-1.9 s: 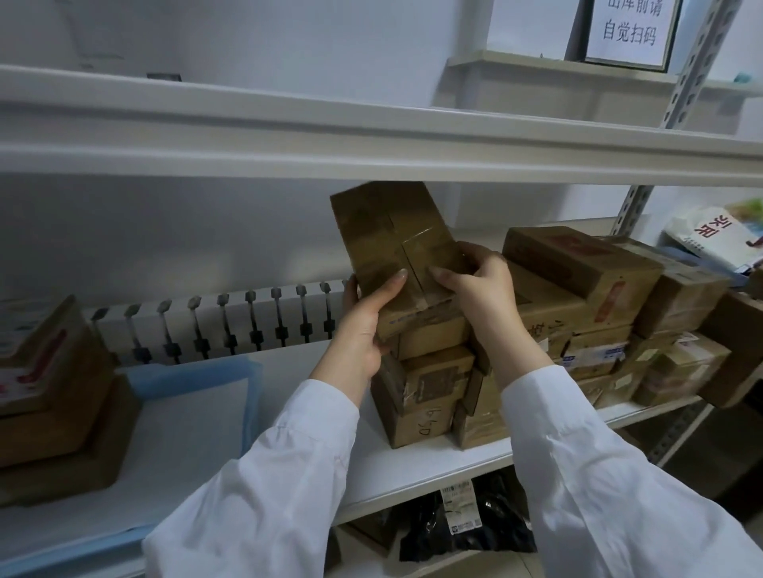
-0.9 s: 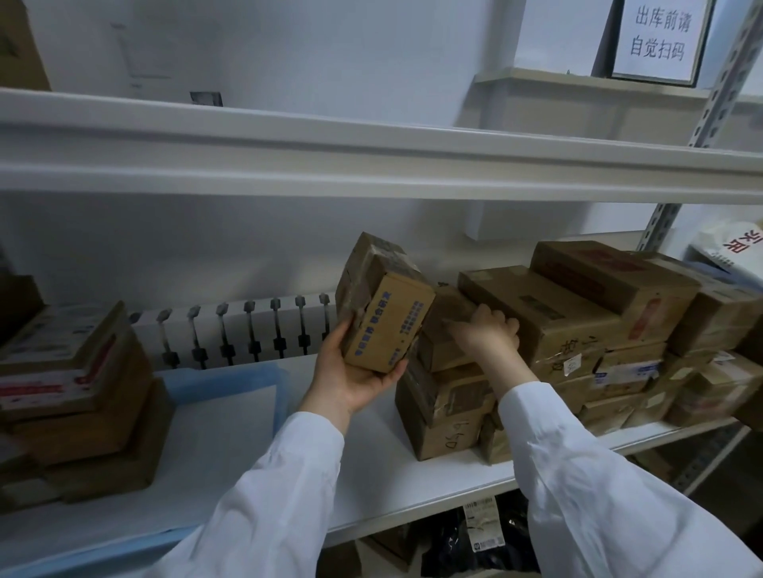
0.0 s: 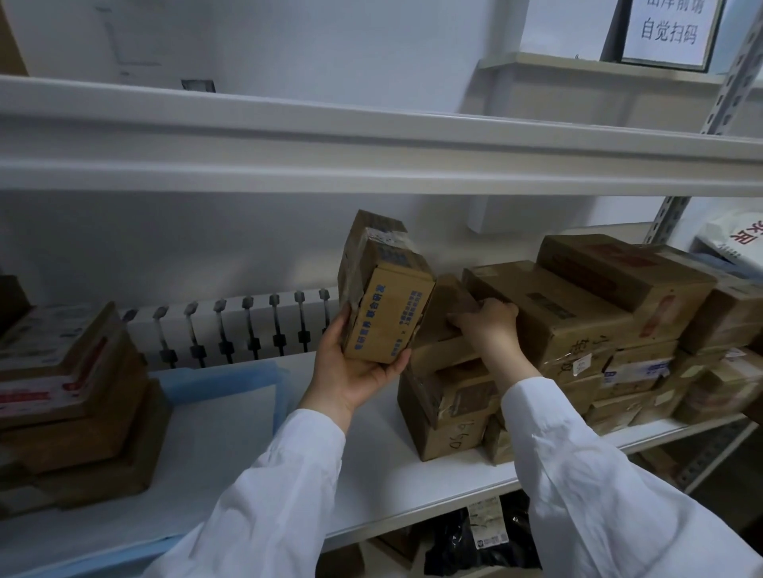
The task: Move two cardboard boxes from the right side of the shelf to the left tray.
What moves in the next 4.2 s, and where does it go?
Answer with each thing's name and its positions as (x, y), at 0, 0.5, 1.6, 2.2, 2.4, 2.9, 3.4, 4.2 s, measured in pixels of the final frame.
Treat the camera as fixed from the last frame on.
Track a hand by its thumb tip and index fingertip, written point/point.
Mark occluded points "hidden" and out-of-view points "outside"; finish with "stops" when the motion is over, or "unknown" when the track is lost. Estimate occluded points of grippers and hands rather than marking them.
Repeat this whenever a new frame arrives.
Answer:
cardboard box with blue print: (384, 288) (317, 292) (186, 437) (198, 469) (199, 470) (195, 480) stops
small flat plain cardboard box: (446, 324) (406, 303) (252, 360) (225, 380) (208, 387) (204, 396) (208, 398) (199, 402)
left hand: (351, 305)/(387, 307) (300, 315)/(327, 312) (184, 433)/(188, 434) (183, 460)/(187, 462) (173, 450)/(178, 446) (151, 418)/(150, 426) (158, 422)/(154, 430) (268, 354)/(276, 348)
right hand: (451, 311)/(476, 304) (422, 292)/(453, 281) (273, 346)/(273, 355) (238, 376)/(255, 374) (219, 382)/(236, 379) (226, 388)/(244, 396) (231, 396)/(257, 403) (314, 343)/(312, 348)

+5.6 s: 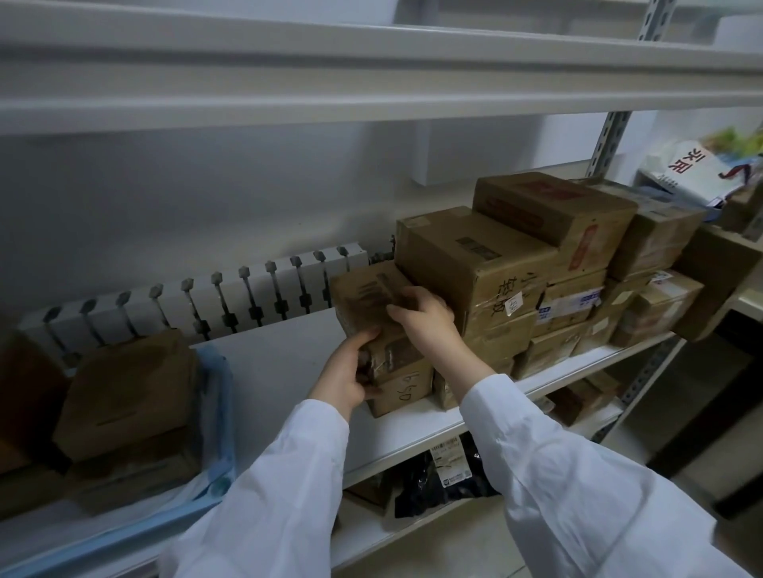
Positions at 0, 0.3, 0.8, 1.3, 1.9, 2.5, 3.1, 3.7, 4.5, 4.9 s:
cardboard box with dark printed patch: (376, 316) (374, 317) (318, 312) (282, 311) (266, 295) (185, 286) (96, 344) (90, 369) (101, 386) (101, 386)
cardboard box marked 16-50: (399, 386) (399, 386) (391, 372) (386, 358) (354, 340) (321, 288) (219, 267) (118, 261) (38, 298) (36, 297)
left hand: (383, 330)/(380, 341) (362, 319)/(365, 326) (292, 329)/(299, 326) (243, 332)/(268, 331) (219, 319)/(256, 314) (136, 310)/(169, 304) (7, 340)/(29, 374) (4, 365)/outside outside outside
right hand: (389, 303)/(400, 287) (396, 288)/(389, 282) (367, 330)/(390, 322) (345, 381)/(394, 332) (349, 330)/(370, 336) (346, 283)/(331, 289) (244, 260)/(233, 264) (134, 230)/(119, 251) (29, 247)/(36, 273) (55, 243)/(25, 290)

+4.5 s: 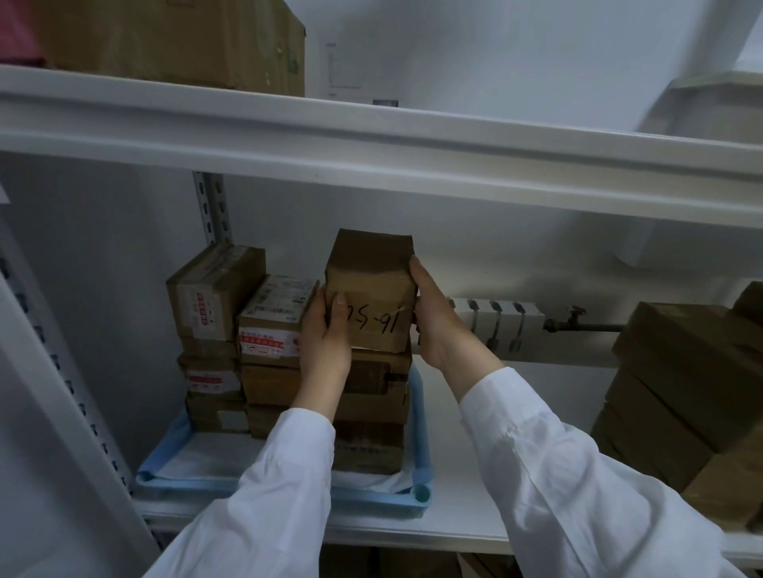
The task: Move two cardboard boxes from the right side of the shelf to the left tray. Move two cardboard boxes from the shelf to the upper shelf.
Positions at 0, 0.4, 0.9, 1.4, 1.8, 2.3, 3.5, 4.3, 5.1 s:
cardboard box labeled K-4545: (703, 369) (703, 369) (703, 369) (703, 369) (703, 369) (703, 369) (657, 364) (642, 366) (654, 315)
left hand: (337, 290)/(330, 277) (339, 295)/(318, 275) (343, 295)/(323, 284) (372, 315)/(346, 297) (506, 329)/(528, 326) (590, 335)/(612, 342) outside (760, 364)/(710, 372) (754, 304)/(704, 338)
right hand: (414, 261)/(390, 276) (426, 262)/(380, 287) (434, 269)/(398, 298) (485, 299)/(446, 321) (533, 322)/(502, 342) (634, 354)/(620, 365) outside outside outside

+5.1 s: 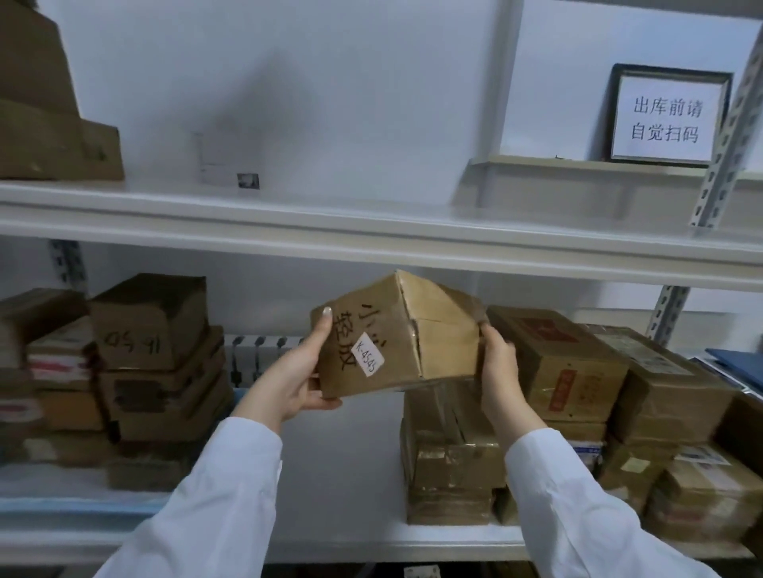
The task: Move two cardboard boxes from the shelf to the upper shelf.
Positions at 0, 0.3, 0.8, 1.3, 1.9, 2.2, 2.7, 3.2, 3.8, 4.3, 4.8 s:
cardboard box labeled K-4545: (399, 334) (401, 341) (410, 297) (411, 259) (539, 6) (472, 109) (393, 161) (360, 161) (348, 179) stops
left hand: (329, 309)/(346, 339) (361, 313)/(355, 313) (375, 260)/(363, 240) (379, 185)/(372, 206) outside (451, 94)/(431, 31) (365, 169)/(339, 122) (330, 161)/(298, 128) (352, 203)/(321, 162) (425, 318)/(440, 314) (428, 409)/(412, 422)
right hand: (477, 315)/(482, 333) (474, 335)/(442, 346) (469, 316)/(447, 355) (527, 200)/(465, 252) outside (544, 117)/(543, 66) (429, 172)/(442, 129) (395, 176)/(411, 148) (445, 210)/(439, 196) (469, 343)/(461, 336) (461, 407)/(488, 409)

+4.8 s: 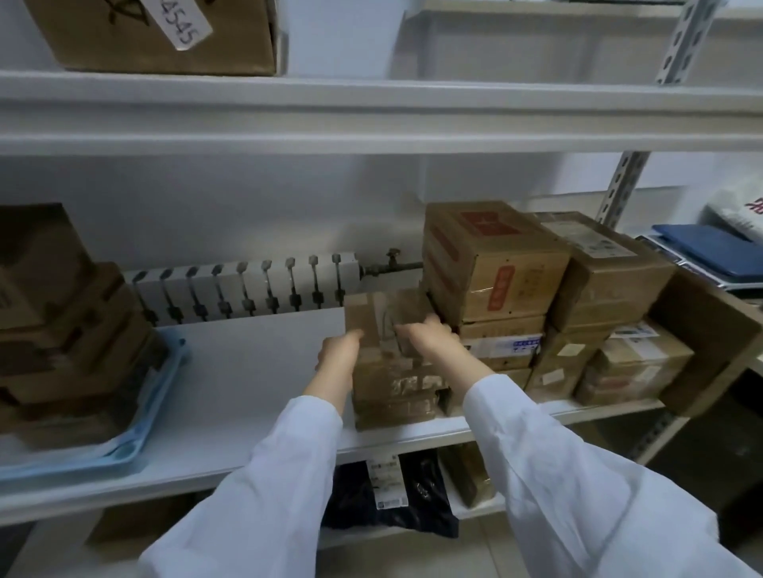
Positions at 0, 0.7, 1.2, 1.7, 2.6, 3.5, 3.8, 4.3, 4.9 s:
cardboard box with printed barcode: (391, 343) (353, 342) (347, 339) (329, 346) (316, 334) (228, 206) (140, 19) outside outside
flat glossy taped cardboard box: (396, 410) (393, 399) (384, 396) (380, 386) (417, 352) (449, 234) (460, 110) outside outside
left hand: (360, 327)/(348, 341) (325, 339)/(332, 351) (319, 344)/(330, 365) (291, 360)/(306, 374) (266, 409)/(272, 381) (68, 290)/(123, 262) outside/(62, 97) outside outside
right hand: (396, 321)/(428, 317) (412, 325)/(416, 341) (401, 357)/(402, 372) (377, 348)/(393, 367) (423, 363)/(412, 346) (505, 299)/(445, 230) (531, 189)/(497, 166) (582, 0)/(546, 22) outside

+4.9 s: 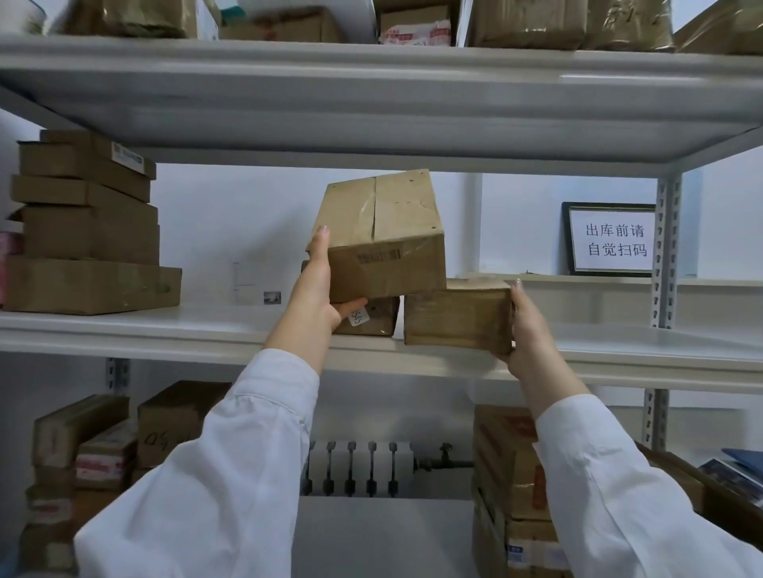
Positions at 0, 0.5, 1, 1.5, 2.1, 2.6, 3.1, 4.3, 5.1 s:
cardboard box with printed barcode: (379, 236) (369, 221) (364, 219) (358, 233) (345, 232) (346, 231) (330, 230) (315, 229) (315, 229)
flat glossy taped cardboard box: (459, 316) (449, 308) (449, 308) (449, 308) (449, 308) (443, 308) (424, 307) (404, 307) (413, 313)
left hand: (327, 224)/(332, 254) (318, 206)/(322, 237) (332, 212)/(319, 224) (321, 222)/(310, 237) (305, 225)/(293, 240) (307, 227)/(300, 249) (293, 231)/(278, 251) (324, 282)/(261, 265) (453, 368)/(463, 367)
right hand: (509, 281)/(490, 295) (464, 265)/(498, 250) (399, 250)/(406, 212) (391, 256)/(409, 210) (374, 250)/(392, 210) (473, 283)/(470, 287) (445, 276)/(465, 277) (417, 304)/(450, 280) (479, 387)/(471, 384)

